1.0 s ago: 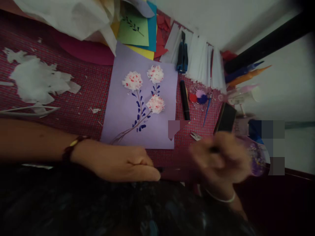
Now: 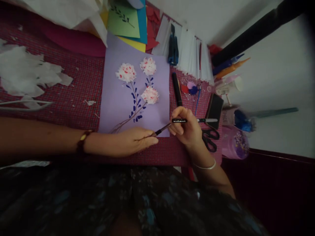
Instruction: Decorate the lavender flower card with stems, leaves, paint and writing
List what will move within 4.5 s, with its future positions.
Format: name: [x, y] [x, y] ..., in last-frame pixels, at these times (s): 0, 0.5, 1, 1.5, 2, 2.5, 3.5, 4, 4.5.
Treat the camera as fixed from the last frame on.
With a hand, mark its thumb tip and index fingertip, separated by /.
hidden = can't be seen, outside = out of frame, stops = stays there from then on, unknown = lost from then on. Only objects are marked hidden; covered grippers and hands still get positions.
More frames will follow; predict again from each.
black patterned dual-tip marker: [194, 121] [195, 120] [187, 125] [180, 126] [179, 127] [183, 132] [188, 129] [180, 117] [182, 119]
left hand: [160, 141]/[147, 148] [161, 143]/[148, 149] [162, 143]/[149, 149] [162, 143]/[150, 150] [162, 142]/[156, 152] [160, 141]/[151, 151] [162, 136]/[146, 147] [161, 135]/[151, 143] [162, 135]/[156, 143]
right hand: [187, 107]/[177, 118] [199, 102]/[183, 121] [180, 113]/[173, 129] [173, 113]/[170, 130] [168, 119]/[166, 133] [162, 131]/[163, 131] [169, 134]/[175, 133] [168, 122]/[167, 123] [165, 127]/[164, 125]

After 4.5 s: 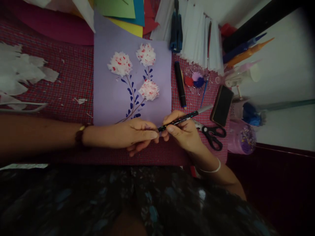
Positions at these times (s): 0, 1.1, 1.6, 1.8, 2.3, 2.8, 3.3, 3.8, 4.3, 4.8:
black patterned dual-tip marker: [185, 118] [191, 122] [190, 117] [188, 118] [189, 117] [190, 117] [212, 112] [206, 113] [191, 121] [191, 119]
brown marker cap with nib section: [156, 130] [157, 125] [155, 123] [155, 123] [155, 123] [155, 122] [157, 128] stops
left hand: [162, 137]/[156, 145] [160, 130]/[148, 135] [159, 128]/[148, 134] [159, 128]/[149, 134] [159, 127]/[148, 134] [159, 126]/[148, 133] [160, 133]/[147, 141] stops
right hand: [165, 128]/[165, 125] [173, 123]/[172, 121] [168, 128]/[169, 121] [170, 122]/[172, 122] [169, 122]/[171, 121] [172, 122]/[173, 117] [191, 111]/[190, 118] [184, 114]/[185, 118] [167, 126]/[171, 129] [171, 127]/[169, 124]

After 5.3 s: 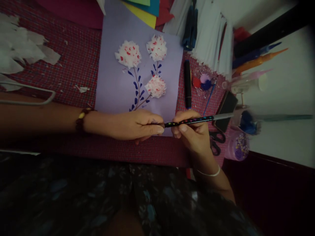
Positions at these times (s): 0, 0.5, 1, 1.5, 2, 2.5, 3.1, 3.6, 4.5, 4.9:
black patterned dual-tip marker: [198, 120] [198, 119] [197, 121] [200, 120] [204, 118] [232, 118] [149, 128] [170, 125] [150, 128] [169, 122]
brown marker cap with nib section: [159, 125] [160, 126] [159, 126] [160, 126] [162, 124] [169, 117] [141, 126] [122, 98] [130, 106] [135, 111]
left hand: [165, 131]/[151, 138] [165, 131]/[151, 138] [163, 131]/[151, 139] [163, 132]/[152, 139] [168, 131]/[153, 138] [166, 126]/[159, 134] [135, 126]/[126, 125] [121, 102]/[112, 101] [129, 113]/[127, 116] [132, 116]/[127, 118]
right hand: [178, 125]/[173, 119] [179, 123]/[177, 122] [178, 128]/[176, 122] [177, 127]/[174, 121] [175, 123]/[173, 120] [197, 124]/[177, 117] [145, 132]/[145, 134] [164, 128]/[160, 134] [149, 128]/[144, 125] [158, 121]/[155, 120]

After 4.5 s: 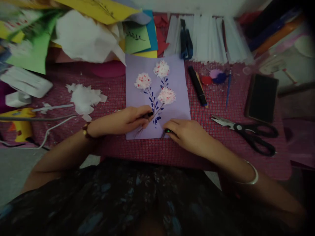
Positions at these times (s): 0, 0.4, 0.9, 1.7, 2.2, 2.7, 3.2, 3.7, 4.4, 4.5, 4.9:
black patterned dual-tip marker: [170, 131] [184, 122] [181, 125] [193, 116] [188, 120] [184, 123] [176, 126] stops
brown marker cap with nib section: [148, 115] [153, 118] [154, 120] [158, 119] [158, 118] [159, 120] [156, 122] stops
left hand: [148, 120]/[148, 123] [151, 122]/[148, 125] [147, 123]/[144, 124] [157, 121]/[152, 126] [155, 121]/[148, 126] [157, 123]/[151, 127] [158, 120]/[150, 126] [157, 127]/[152, 127] [158, 121]/[148, 129] [158, 122]/[152, 126] [157, 123]/[149, 127]
right hand: [168, 131]/[164, 130] [174, 123]/[171, 123] [173, 125]/[170, 125] [189, 121]/[185, 116] [185, 122]/[180, 123] [179, 125]/[174, 124] [174, 128]/[171, 127] [169, 129]/[169, 130] stops

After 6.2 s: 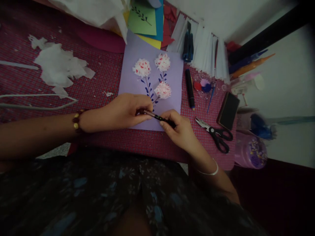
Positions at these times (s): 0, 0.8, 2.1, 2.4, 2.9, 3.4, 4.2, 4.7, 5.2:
black patterned dual-tip marker: [168, 121] [168, 122] [168, 123] [169, 115] [160, 111] [137, 82] [142, 103] [137, 139] [142, 134]
brown marker cap with nib section: [150, 113] [150, 114] [153, 117] [147, 104] [145, 94] [155, 58] [121, 86] [105, 144] [117, 138]
left hand: [150, 115]/[149, 114] [152, 118]/[147, 113] [155, 115]/[142, 119] [147, 105]/[146, 106] [152, 99]/[150, 102] [144, 82]/[136, 100] [154, 111]/[154, 113] [151, 130]/[148, 133] [148, 97]/[128, 106]
right hand: [161, 122]/[160, 122] [161, 122]/[161, 123] [161, 124]/[159, 124] [169, 118]/[166, 117] [163, 118]/[164, 119] [173, 108]/[169, 115] [160, 122]/[160, 127] [154, 139]/[154, 141] [156, 133]/[158, 136]

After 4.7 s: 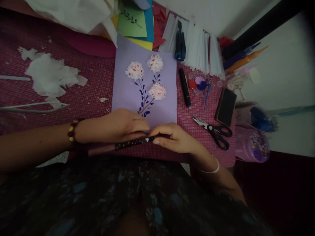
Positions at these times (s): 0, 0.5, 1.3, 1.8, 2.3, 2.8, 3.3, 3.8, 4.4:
black patterned dual-tip marker: [134, 142] [138, 138] [149, 126] [148, 126] [149, 129] [148, 128] [150, 141] [145, 146] [145, 145]
brown marker cap with nib section: [101, 150] [113, 144] hidden hidden hidden hidden hidden hidden hidden
left hand: [147, 132]/[145, 136] [140, 101]/[121, 110] [145, 128]/[139, 127] [142, 119]/[150, 118] [147, 130]/[139, 128] [148, 132]/[138, 127] [148, 143]/[137, 143] [146, 151]/[137, 157] [145, 148]/[135, 150]
right hand: [150, 142]/[151, 143] [152, 136]/[155, 138] [160, 128]/[161, 135] [154, 129]/[155, 133] [151, 130]/[153, 134] [156, 133]/[154, 133] [145, 145]/[153, 147] [146, 152]/[155, 154] [146, 150]/[155, 150]

